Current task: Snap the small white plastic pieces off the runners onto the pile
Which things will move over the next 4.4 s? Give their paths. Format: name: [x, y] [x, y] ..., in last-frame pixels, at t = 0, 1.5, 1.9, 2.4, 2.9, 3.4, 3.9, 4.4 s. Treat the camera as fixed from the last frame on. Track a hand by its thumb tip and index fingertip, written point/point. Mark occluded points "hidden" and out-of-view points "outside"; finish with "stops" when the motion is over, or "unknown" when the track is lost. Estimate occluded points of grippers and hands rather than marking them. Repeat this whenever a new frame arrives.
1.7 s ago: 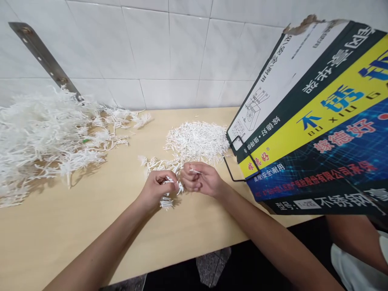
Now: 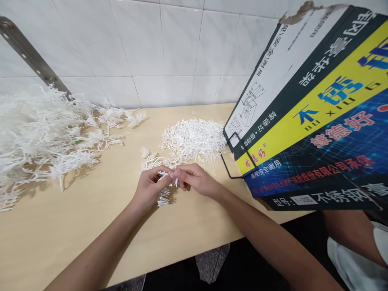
white plastic branched runner: [165, 176] [137, 154] [161, 166] [161, 170] [170, 184] [165, 171] [169, 179] [160, 169]
left hand: [177, 174]/[174, 178] [148, 163]/[130, 145] [169, 174]/[166, 157] [176, 172]/[176, 175] [178, 195]/[174, 203] [173, 173]/[172, 179] [176, 185]/[172, 192] [169, 168]/[168, 173]
right hand: [174, 173]/[181, 185] [181, 167]/[181, 170] [174, 174]/[169, 170] [176, 170]/[172, 169] [181, 190]/[189, 194] [175, 170]/[173, 174] [180, 167]/[181, 175] [173, 175]/[174, 180]

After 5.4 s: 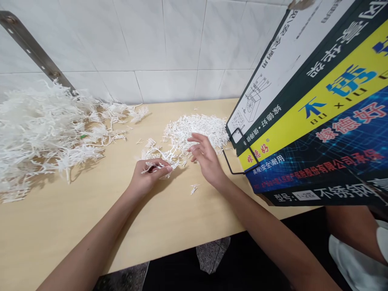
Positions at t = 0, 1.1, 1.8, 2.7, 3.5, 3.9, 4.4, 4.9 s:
white plastic branched runner: [160, 162] [163, 160] [169, 166] [165, 163] stops
left hand: [172, 168]/[168, 172] [162, 162]/[167, 153] [151, 156]/[172, 161] [177, 167]/[177, 171] [175, 166]/[169, 175] [175, 167]/[167, 177] [174, 168]/[166, 178] [170, 164]/[169, 159]
right hand: [190, 148]/[190, 138] [176, 165]/[175, 164] [179, 160]/[180, 166] [177, 163]/[177, 166] [174, 165]/[176, 168] [207, 138]/[208, 136] [204, 143]/[202, 153] [173, 165]/[168, 166]

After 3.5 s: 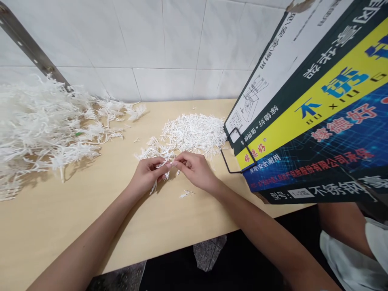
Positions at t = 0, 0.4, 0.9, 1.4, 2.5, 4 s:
white plastic branched runner: [161, 162] [159, 163] [160, 164] [161, 162] [166, 169] [170, 165]
left hand: [173, 165]/[167, 174] [173, 166]/[165, 176] [172, 167]/[164, 177] [168, 162]/[167, 158] [176, 170]/[174, 152] [177, 168]/[179, 167]
right hand: [172, 163]/[173, 167] [205, 137]/[206, 135] [202, 142]/[200, 152] [171, 163]/[166, 165] [174, 167]/[175, 171] [182, 155]/[183, 162]

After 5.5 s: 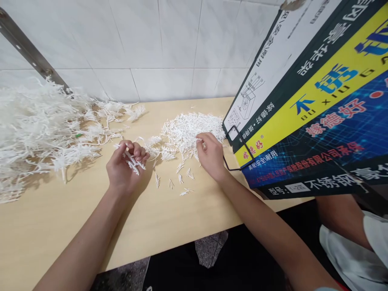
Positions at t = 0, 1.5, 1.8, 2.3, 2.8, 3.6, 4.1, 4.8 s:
white plastic branched runner: [138, 158] [168, 161] [168, 164] [170, 164] [170, 167] [175, 167] [167, 164] [172, 166]
left hand: [129, 141]/[130, 149] [170, 162]/[169, 168] [171, 167]/[169, 173] [174, 169]/[172, 175] [172, 172]/[170, 179] [177, 171]/[175, 177] [175, 161]/[173, 169] [169, 157]/[167, 167]
right hand: [201, 140]/[195, 140] [176, 161]/[174, 162] [178, 159]/[177, 162] [211, 133]/[210, 128] [201, 139]/[199, 146] [207, 132]/[212, 143] [173, 163]/[178, 167] [193, 142]/[194, 133]

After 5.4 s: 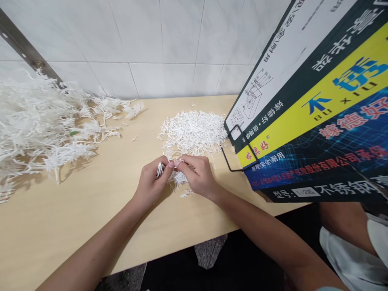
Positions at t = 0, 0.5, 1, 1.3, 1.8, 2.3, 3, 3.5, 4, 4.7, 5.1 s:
white plastic branched runner: [172, 171] [173, 169] [172, 169] [171, 170] [174, 171] [178, 167] [177, 170] [183, 174] [182, 176] [185, 166] [187, 169]
left hand: [174, 163]/[170, 175] [171, 161]/[169, 173] [174, 161]/[171, 173] [164, 160]/[165, 171] [160, 158]/[172, 163] [170, 161]/[176, 169] [175, 162]/[172, 164] [179, 169]/[178, 175] [177, 165]/[177, 172] [169, 161]/[168, 149] [180, 169]/[179, 178]
right hand: [177, 161]/[181, 175] [191, 143]/[192, 131] [178, 157]/[179, 166] [211, 131]/[209, 135] [189, 162]/[177, 148] [184, 156]/[183, 158] [177, 163]/[175, 158] [212, 132]/[210, 127] [190, 147]/[190, 155] [189, 147]/[189, 146] [188, 148]/[188, 148]

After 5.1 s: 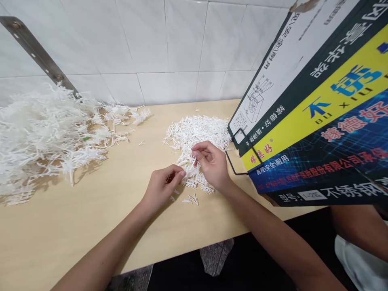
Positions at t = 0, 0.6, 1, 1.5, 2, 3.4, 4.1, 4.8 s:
white plastic branched runner: [192, 172] [188, 172] [185, 177] [186, 180] [192, 189] [194, 192] [189, 185] [189, 186]
left hand: [185, 172]/[184, 180] [180, 168]/[180, 176] [174, 166]/[173, 170] [179, 165]/[178, 175] [181, 168]/[182, 165] [176, 162]/[178, 168] [146, 147]/[158, 154] [165, 173]/[165, 150]
right hand: [193, 152]/[192, 152] [189, 157]/[186, 157] [182, 166]/[183, 173] [179, 166]/[183, 174] [183, 167]/[188, 175] [182, 165]/[185, 175] [193, 149]/[192, 158] [205, 150]/[196, 143]

